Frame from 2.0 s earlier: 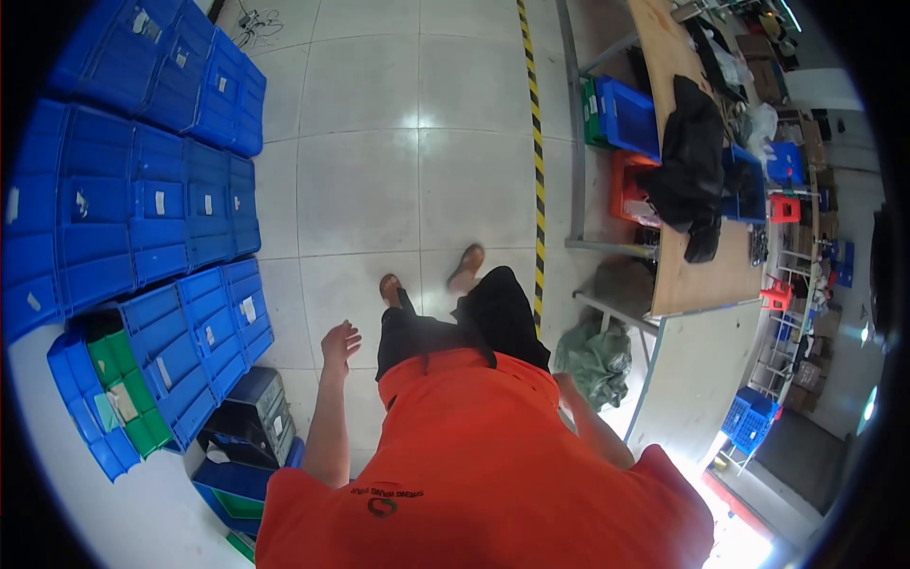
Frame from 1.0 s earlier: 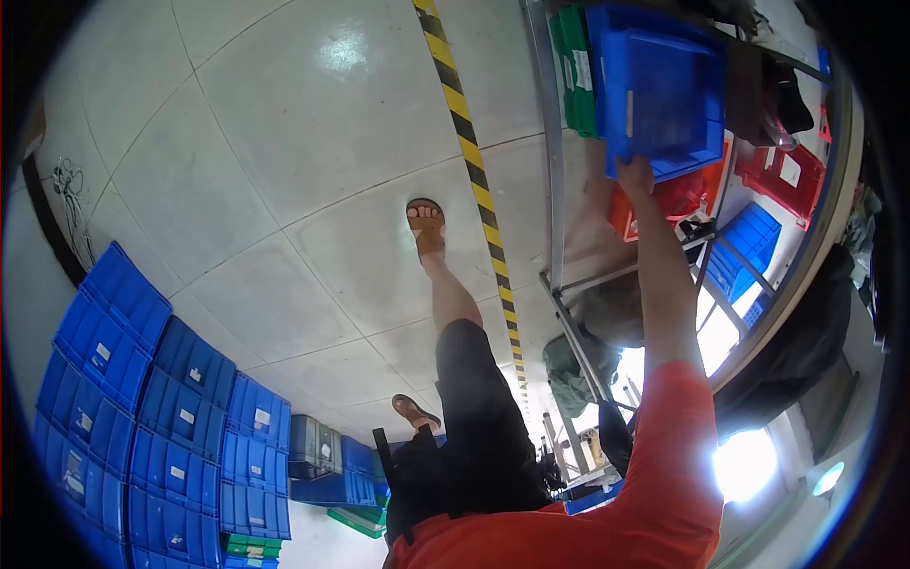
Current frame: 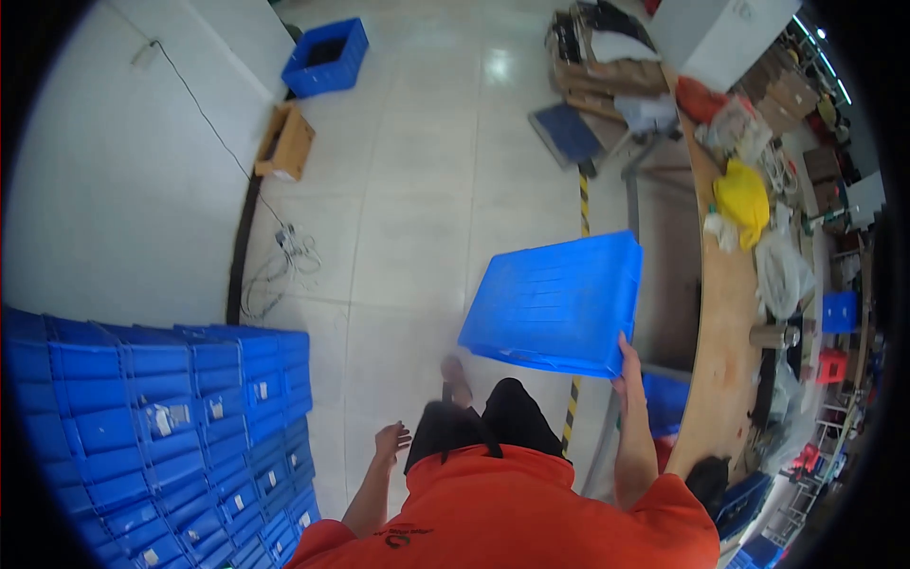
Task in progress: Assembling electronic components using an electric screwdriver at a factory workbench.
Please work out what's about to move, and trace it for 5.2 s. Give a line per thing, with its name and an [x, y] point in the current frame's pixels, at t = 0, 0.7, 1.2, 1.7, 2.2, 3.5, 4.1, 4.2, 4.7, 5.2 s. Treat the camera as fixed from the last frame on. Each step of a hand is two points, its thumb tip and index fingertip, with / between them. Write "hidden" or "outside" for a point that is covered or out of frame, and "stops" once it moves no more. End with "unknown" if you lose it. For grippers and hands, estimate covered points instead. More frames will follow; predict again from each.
shallow blue plastic tray: [555, 303] [571, 200] [507, 80] outside outside outside outside outside outside outside
left hand: [401, 423]/[406, 428] [372, 266]/[379, 270] [328, 107]/[329, 111] [353, 58]/[355, 64] outside outside outside outside outside outside
right hand: [621, 338]/[606, 337] [565, 176]/[574, 194] [505, 69]/[512, 78] outside outside outside outside outside outside outside

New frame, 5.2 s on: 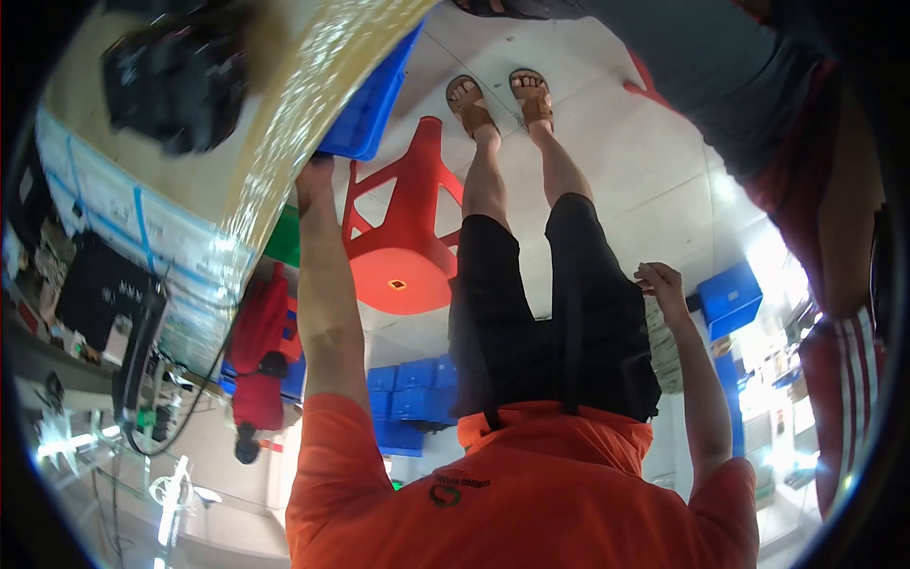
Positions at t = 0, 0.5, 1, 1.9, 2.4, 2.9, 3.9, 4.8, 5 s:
shallow blue plastic tray: [370, 92] [323, 36] [361, 50] stops
bunch of black toy cars: hidden hidden hidden hidden [117, 267] [117, 267] [107, 246] [136, 263] [133, 264]
left hand: [296, 131]/[296, 117] [269, 98]/[273, 92] [329, 148]/[321, 152] [395, 350]/[394, 340] [367, 276]/[361, 258] [400, 228]/[393, 193] [71, 292]/[68, 273] [126, 333]/[118, 315] [141, 322]/[124, 312]
right hand: [646, 268]/[640, 272] [618, 267]/[612, 270] [618, 275]/[612, 281] [627, 222]/[619, 220] [397, 230]/[402, 225] [377, 227]/[381, 220] [104, 303]/[78, 272] [124, 311]/[118, 276] [125, 312]/[121, 279]

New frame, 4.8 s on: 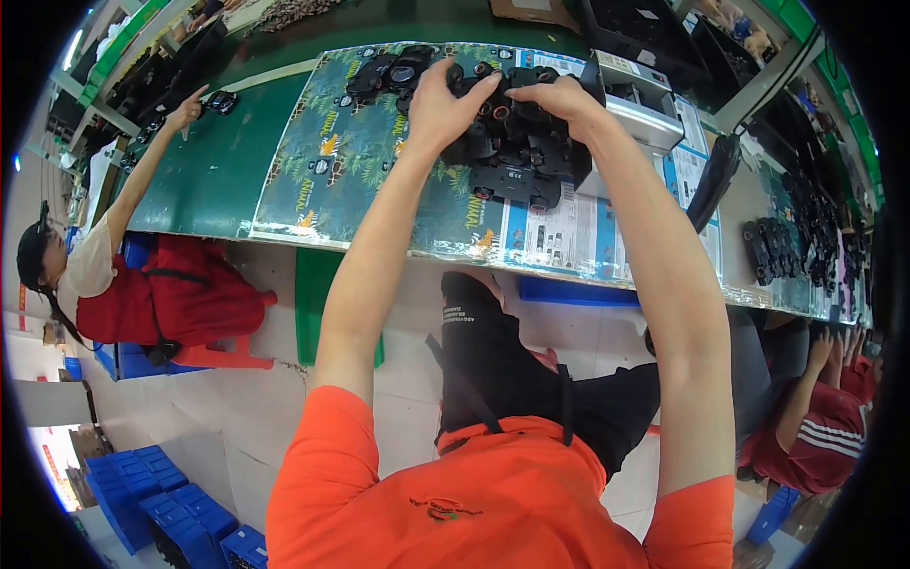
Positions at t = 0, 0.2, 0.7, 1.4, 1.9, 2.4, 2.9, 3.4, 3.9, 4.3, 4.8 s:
bunch of black toy cars: [505, 121] [504, 115] [503, 119] [435, 68] [564, 357] [593, 314] [615, 280] hidden hidden hidden hidden
black toy car: [515, 185] [515, 185] [515, 185] [515, 185] [515, 185] [515, 185] [515, 185] [515, 185] [509, 82] [534, 75] [460, 59]
left hand: [495, 82]/[449, 64] [516, 119]/[460, 78] [515, 138]/[462, 94] [474, 78]/outside [582, 423]/[603, 381] [611, 333]/[608, 296] [562, 341]/[567, 324] [477, 241]/[466, 197] [519, 112]/[503, 74] [536, 98]/[529, 69] [468, 82]/[441, 56]
right hand: [511, 92]/[527, 100] [499, 90]/[512, 98] [486, 98]/[488, 97] [437, 17]/outside [611, 416]/[637, 332] [617, 310]/[613, 301] [627, 314]/[625, 315] [629, 347]/[626, 350] [606, 347]/[605, 349] [601, 349]/[601, 351] [597, 337]/[596, 337]

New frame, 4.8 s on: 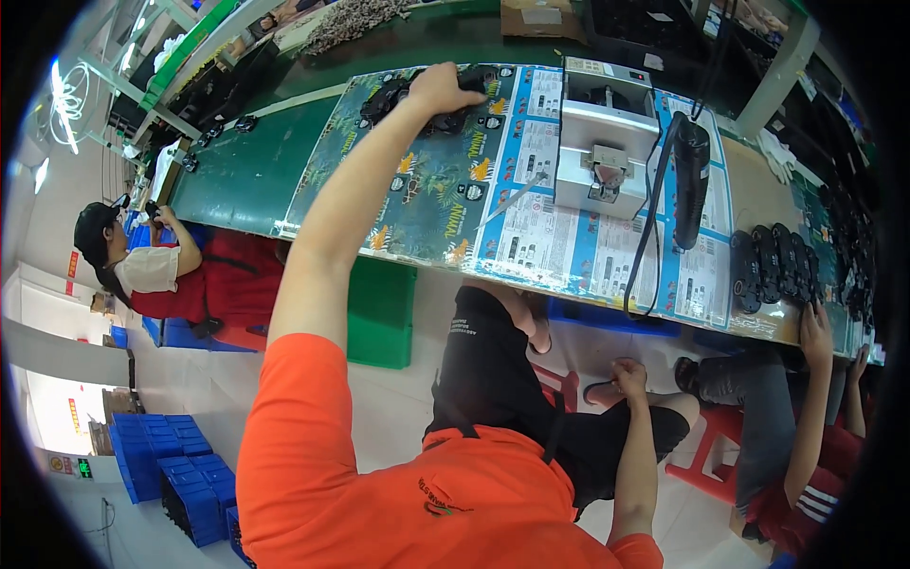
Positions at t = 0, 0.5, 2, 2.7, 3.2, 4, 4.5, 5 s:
black toy car: [472, 80] [468, 76] [441, 107] stops
black electric screwdriver: [690, 181] [690, 181] [690, 181] [816, 390] [832, 372] [653, 119] [681, 146] [655, 186]
black toy car: [745, 270] [745, 270] [745, 270] [743, 256] [734, 269] [554, 253] [557, 257] [560, 262]
left hand: [474, 101]/[452, 78] [469, 101]/[453, 60] [542, 341]/[554, 323] [747, 267]/[725, 216] [739, 276]/[733, 235] [566, 244]/[571, 231] [573, 252]/[576, 231] [577, 259]/[580, 233]
right hand: [614, 364]/[613, 364] [613, 367]/[618, 364] [700, 260]/[732, 239] [808, 368]/[828, 345] [856, 358]/[859, 342] [616, 95]/[630, 86] [680, 112]/[670, 110] [652, 165]/[652, 156]

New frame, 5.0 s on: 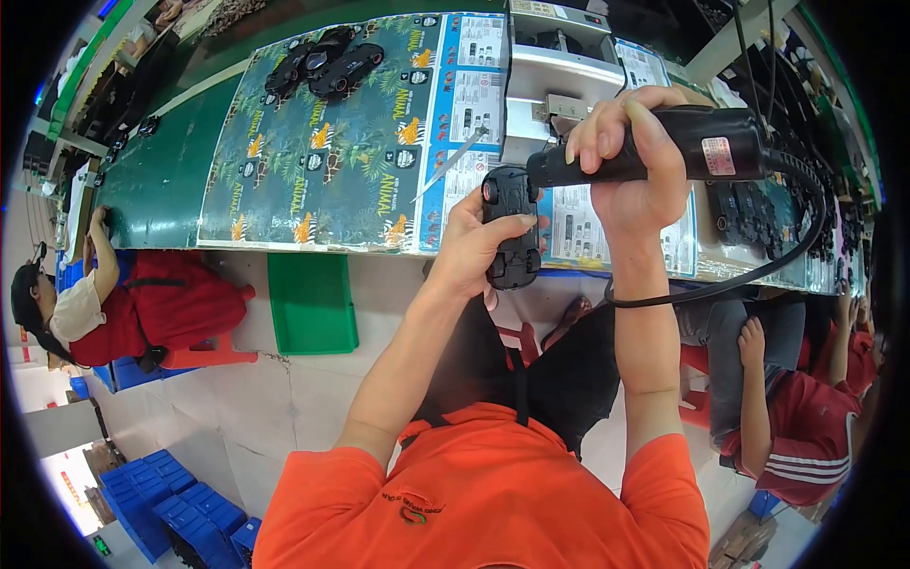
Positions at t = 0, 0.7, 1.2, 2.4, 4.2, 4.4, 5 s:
black electric screwdriver: [651, 147] [645, 164] [682, 91] [648, 233] [714, 251] [696, 219] [700, 215]
black toy car: [512, 228] [511, 229] [486, 213] [495, 217] [246, 251] [265, 190] [108, 229]
thin metal tweezers: [449, 165] [449, 165] [449, 165] [449, 165] [449, 165] [449, 165] [462, 138]
left hand: [531, 222]/[528, 191] [536, 230]/[534, 201] [507, 215]/[496, 168] [514, 215]/[497, 169] [432, 160]/[437, 132] [322, 195]/[319, 134] [419, 159]/[418, 156]
right hand: [638, 118]/[633, 107] [603, 164]/[611, 149] [671, 59]/[655, 47] [642, 242]/[622, 215] [726, 263]/[720, 224] [686, 202]/[686, 191] [691, 194]/[695, 184]

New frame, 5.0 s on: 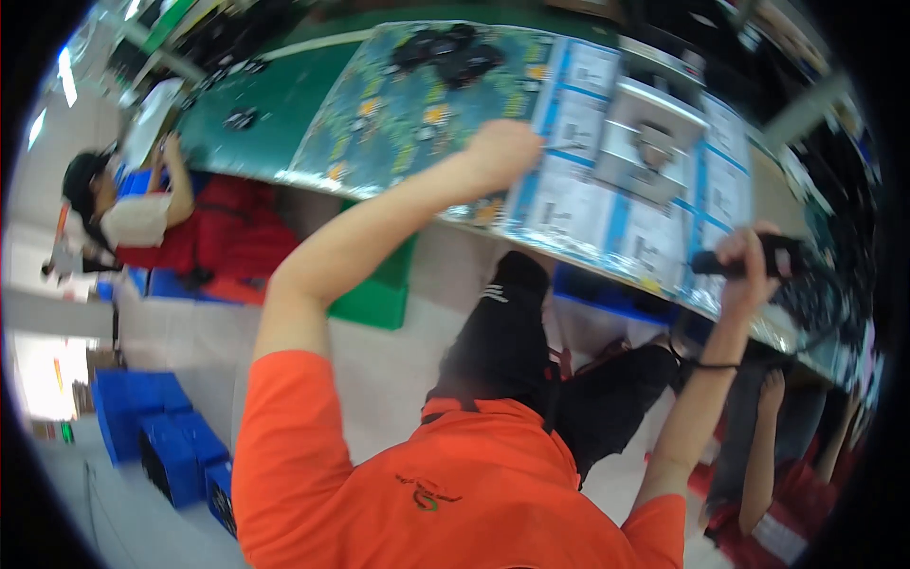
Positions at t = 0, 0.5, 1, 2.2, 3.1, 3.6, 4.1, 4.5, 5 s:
black electric screwdriver: [751, 257] [758, 261] [761, 236] [822, 369] [723, 122] [719, 181] [694, 175] [704, 192] [739, 145]
black toy car: [775, 270] [775, 270] [775, 270] [766, 259] [572, 219] [583, 226] [585, 228] [586, 231] [562, 197]
thin metal tweezers: [560, 148] [648, 136] hidden hidden hidden hidden hidden hidden hidden
left hand: [519, 157]/[518, 155] [629, 121]/[627, 113] [745, 246]/[767, 192] [762, 258]/[761, 232] [585, 206]/[588, 187] [601, 225]/[606, 200] [605, 229]/[610, 202] [608, 233]/[613, 209] [578, 213]/[576, 166]
right hand: [746, 238]/[751, 230] [744, 236]/[746, 232] [751, 265]/[759, 227] [804, 353]/[813, 344] [675, 92]/[687, 96] [721, 147]/[723, 148] [636, 148]/[664, 153] [655, 163]/[679, 169] [720, 111]/[728, 108]

